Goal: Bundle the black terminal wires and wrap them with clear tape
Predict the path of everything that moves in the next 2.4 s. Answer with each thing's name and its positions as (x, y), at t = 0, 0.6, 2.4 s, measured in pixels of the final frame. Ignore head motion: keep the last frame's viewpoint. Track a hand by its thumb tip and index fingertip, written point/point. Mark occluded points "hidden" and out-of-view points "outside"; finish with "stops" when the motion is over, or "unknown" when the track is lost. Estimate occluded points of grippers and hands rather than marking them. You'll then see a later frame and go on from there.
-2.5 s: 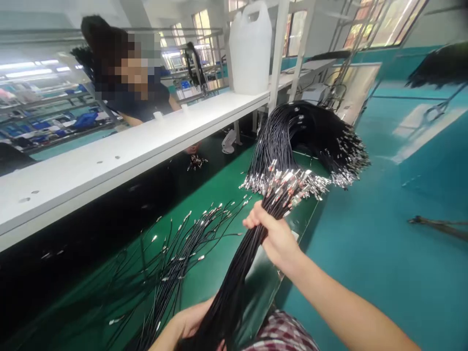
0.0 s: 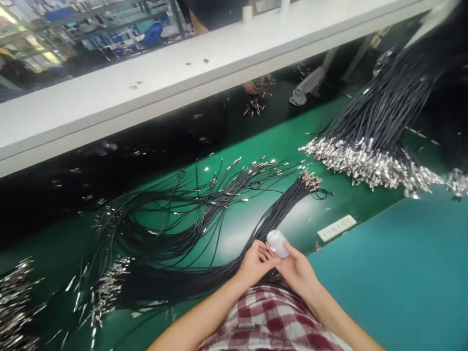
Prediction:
bundle of black terminal wires: (223, 275) (223, 275) (241, 280)
roll of clear tape: (277, 244) (275, 261) (259, 256)
left hand: (277, 263)/(269, 253) (259, 246)/(256, 249) (259, 253)/(253, 256)
right hand: (281, 242)/(278, 237) (268, 256)/(275, 254) (271, 263)/(273, 256)

